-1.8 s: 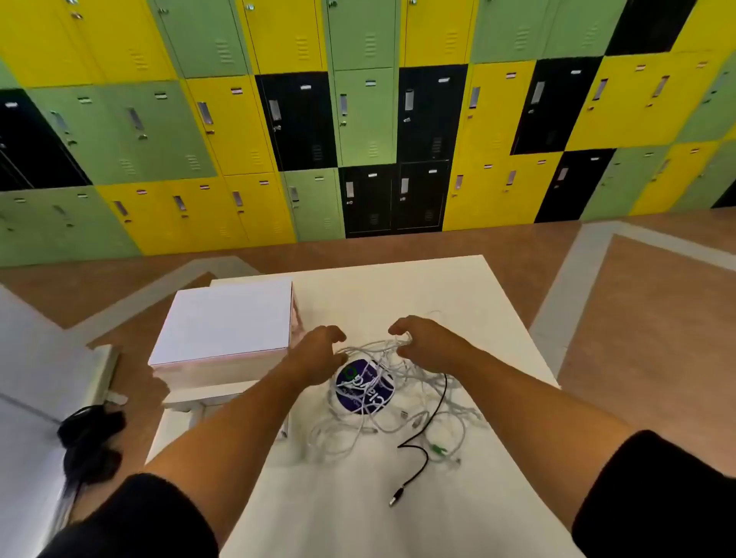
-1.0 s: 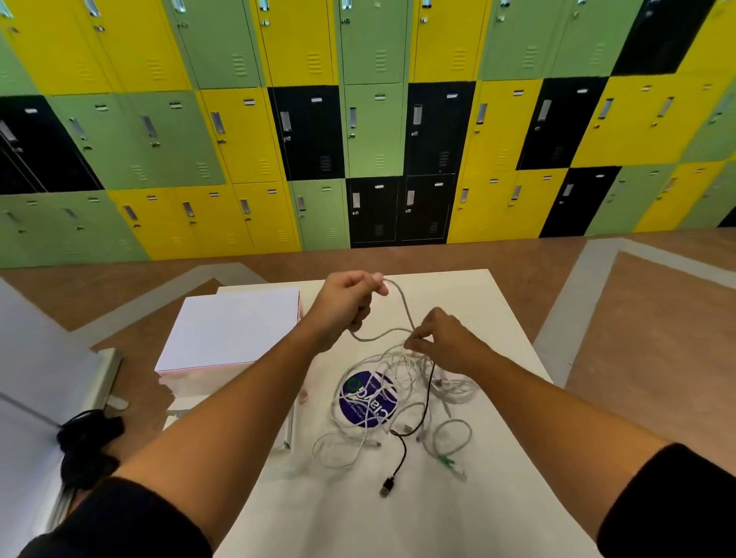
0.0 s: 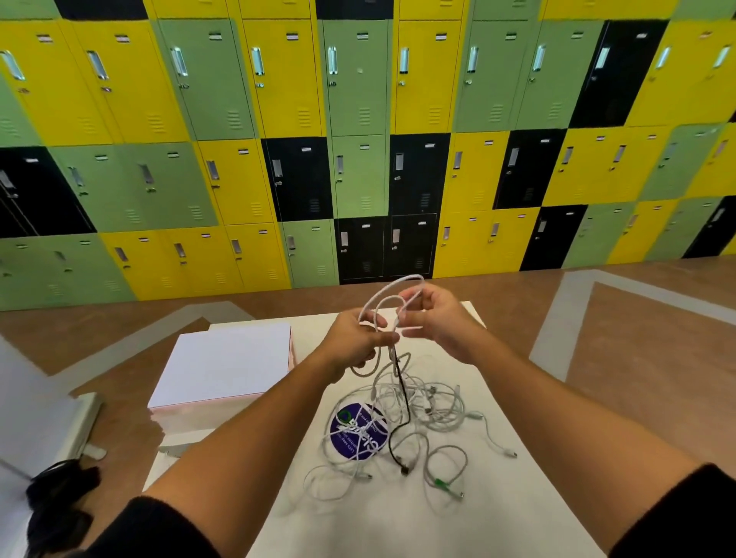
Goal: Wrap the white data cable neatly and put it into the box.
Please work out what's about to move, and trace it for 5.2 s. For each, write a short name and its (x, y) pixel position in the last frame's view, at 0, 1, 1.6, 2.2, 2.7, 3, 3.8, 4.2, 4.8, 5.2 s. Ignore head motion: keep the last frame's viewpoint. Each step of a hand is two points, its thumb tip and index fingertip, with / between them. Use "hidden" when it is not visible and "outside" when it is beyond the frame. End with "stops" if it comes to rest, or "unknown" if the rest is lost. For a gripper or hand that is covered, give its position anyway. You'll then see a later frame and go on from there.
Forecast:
white data cable: (385, 311) (356, 305) (359, 308) (377, 313) (380, 318) (378, 319) (398, 321) (394, 303) (387, 316) (386, 309)
black USB cable: (405, 408) (426, 408) (435, 414) stops
left hand: (397, 336)/(383, 326) (361, 313)/(359, 317) (352, 318)/(350, 315) (363, 327)/(357, 317) (382, 306)/(383, 322) (336, 315)/(332, 322) (347, 304)/(357, 325) (380, 295)/(386, 319) (379, 307)/(385, 334) (362, 310)/(371, 332)
right hand: (398, 318)/(400, 301) (418, 345)/(414, 335) (400, 317)/(396, 323) (425, 313)/(423, 316) (396, 328)/(389, 324) (407, 320)/(420, 331) (461, 322)/(468, 298) (394, 292)/(393, 302) (390, 310)/(390, 319) (405, 301)/(400, 312)

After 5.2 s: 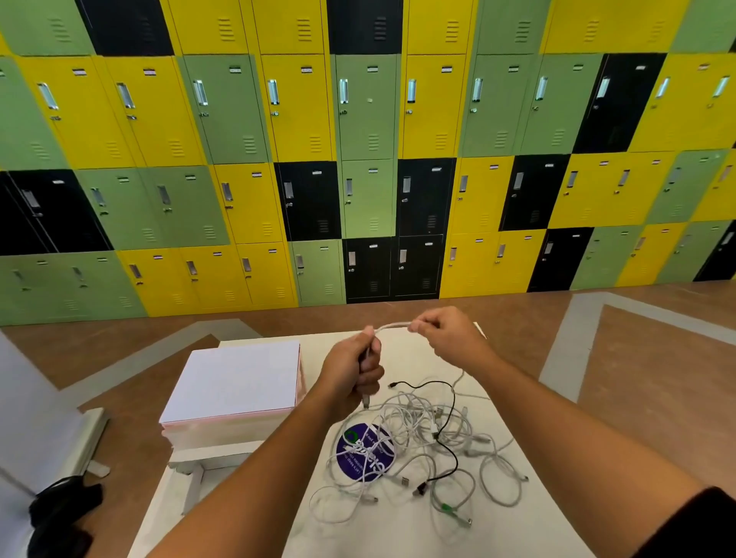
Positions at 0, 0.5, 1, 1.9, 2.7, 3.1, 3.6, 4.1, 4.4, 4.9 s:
white data cable: (393, 329) (369, 373) (380, 352) (386, 335) (363, 366) (374, 375) (383, 371) (391, 354) (382, 342) (354, 337)
left hand: (370, 329)/(379, 351) (348, 312)/(364, 330) (379, 320)/(390, 341) (378, 315)/(389, 331) (349, 319)/(368, 325) (373, 355)/(389, 372) (382, 348)/(397, 364) (378, 328)/(391, 345) (363, 311)/(381, 322) (340, 306)/(358, 309)
right hand: (412, 321)/(407, 332) (376, 393)/(374, 403) (380, 354)/(379, 365) (393, 305)/(385, 317) (377, 402)/(372, 415) (377, 354)/(383, 361) (384, 344)/(389, 349) (390, 323)/(386, 333) (386, 343)/(377, 360) (370, 369)/(365, 378)

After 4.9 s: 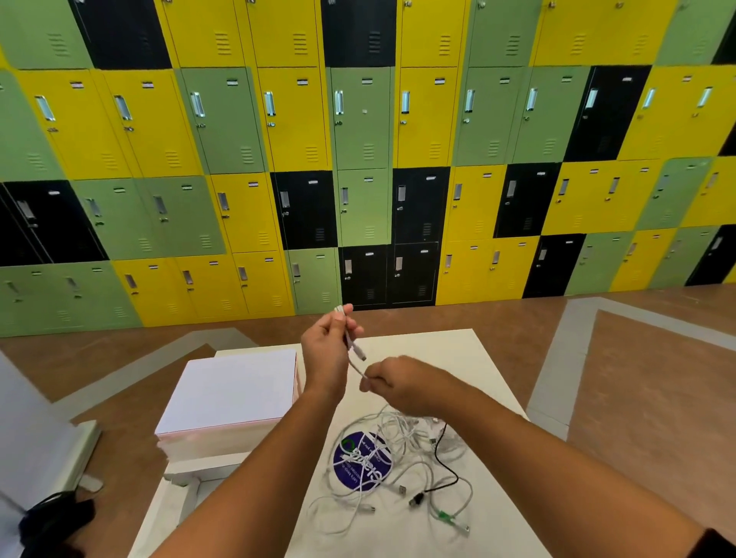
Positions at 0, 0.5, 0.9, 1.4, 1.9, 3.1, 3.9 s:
white data cable: (351, 345) (380, 357) (375, 323) (365, 296) (297, 271) (376, 338) (376, 356)
left hand: (337, 314)/(354, 317) (375, 327)/(389, 345) (357, 293)/(368, 313) (335, 263)/(352, 281) (262, 249)/(277, 257) (360, 315)/(377, 320) (371, 340)/(385, 355)
right hand: (367, 376)/(361, 386) (374, 333)/(395, 333) (387, 352)/(396, 361) (452, 379)/(429, 360) (472, 409)/(457, 352) (387, 333)/(377, 349) (377, 336)/(388, 334)

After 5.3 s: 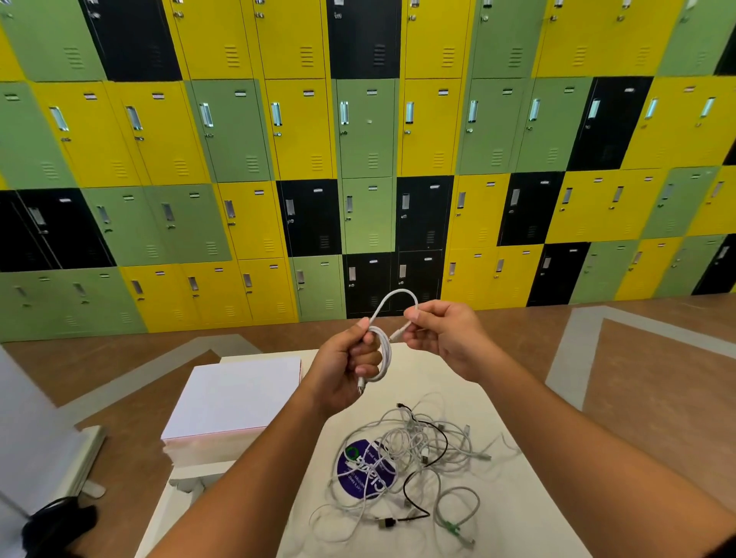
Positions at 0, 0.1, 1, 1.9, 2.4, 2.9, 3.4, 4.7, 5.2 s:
white data cable: (382, 343) (382, 343) (383, 345) (390, 383) (374, 390) (362, 376) (368, 378) (378, 383) (369, 380)
left hand: (368, 319)/(369, 340) (370, 320)/(372, 343) (370, 317)/(375, 342) (391, 365)/(400, 389) (373, 364)/(379, 384) (348, 349)/(354, 367) (357, 346)/(366, 369) (364, 359)/(382, 367) (359, 350)/(363, 367)
right hand: (407, 315)/(404, 317) (404, 314)/(401, 318) (384, 324)/(378, 334) (394, 415)/(381, 409) (386, 422)/(376, 400) (406, 423)/(380, 420) (388, 412)/(369, 396) (385, 366)/(383, 381) (389, 374)/(386, 382)

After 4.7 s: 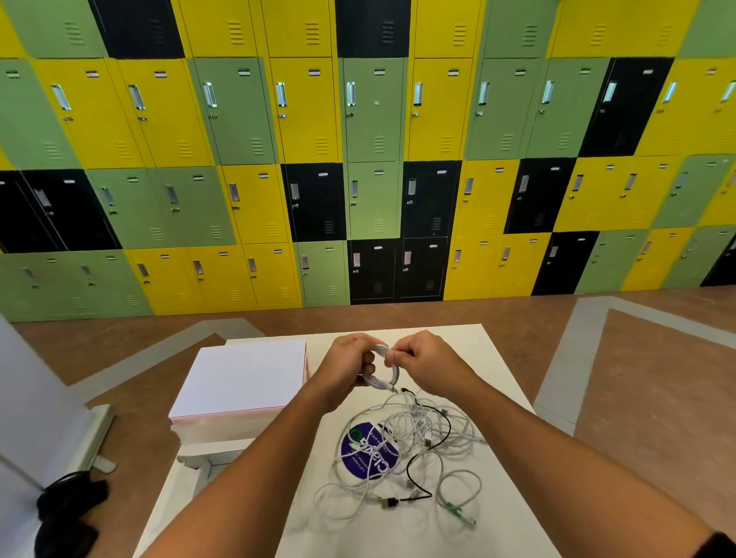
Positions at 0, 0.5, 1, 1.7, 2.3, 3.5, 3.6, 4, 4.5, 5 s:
white data cable: (383, 367) (374, 363) (381, 347) (389, 353) (392, 359) (367, 354) (371, 351) (379, 357) (386, 369) (388, 364)
left hand: (369, 343)/(387, 351) (365, 334)/(369, 351) (371, 319)/(375, 334) (383, 322)/(393, 336) (385, 326)/(387, 342) (354, 320)/(357, 338) (356, 321)/(363, 337) (361, 340)/(368, 343) (378, 350)/(390, 357) (395, 347)/(395, 354)
right hand: (390, 350)/(389, 365) (394, 358)/(391, 366) (405, 321)/(394, 327) (394, 337)/(391, 340) (403, 349)/(393, 346) (391, 373)/(391, 375) (399, 368)/(396, 368) (417, 343)/(402, 351) (412, 344)/(410, 341) (417, 340)/(417, 340)

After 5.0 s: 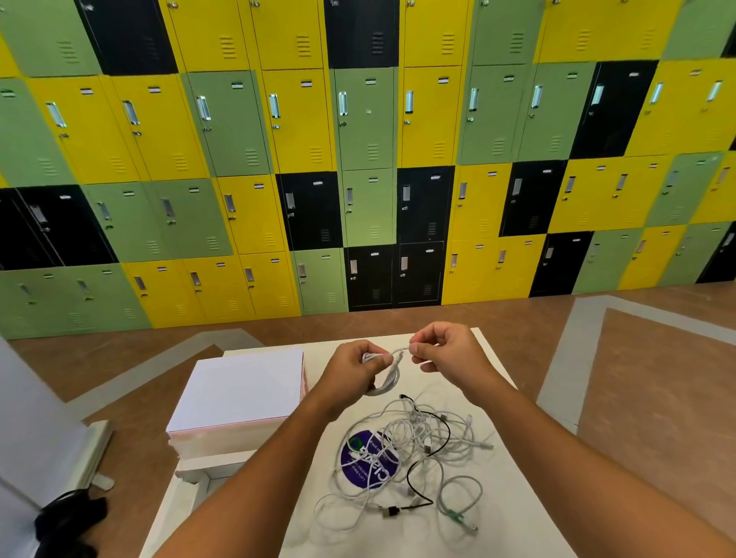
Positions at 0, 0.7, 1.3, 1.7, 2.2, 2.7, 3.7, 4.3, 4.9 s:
white data cable: (384, 372) (387, 352) (389, 355) (388, 356) (386, 364) (384, 363) (382, 368) (390, 365) (348, 384)
left hand: (391, 354)/(390, 361) (387, 329)/(390, 339) (380, 335)/(381, 345) (389, 339)/(391, 334) (395, 351)/(390, 345) (392, 347)/(386, 342) (385, 349)/(377, 347) (386, 358)/(386, 344) (335, 372)/(336, 383)
right hand: (412, 346)/(412, 346) (403, 346)/(383, 344) (385, 341)/(386, 335) (396, 341)/(395, 337) (399, 345)/(395, 346) (399, 346)/(402, 345) (395, 348)/(398, 341) (401, 338)/(401, 342) (358, 363)/(356, 357)

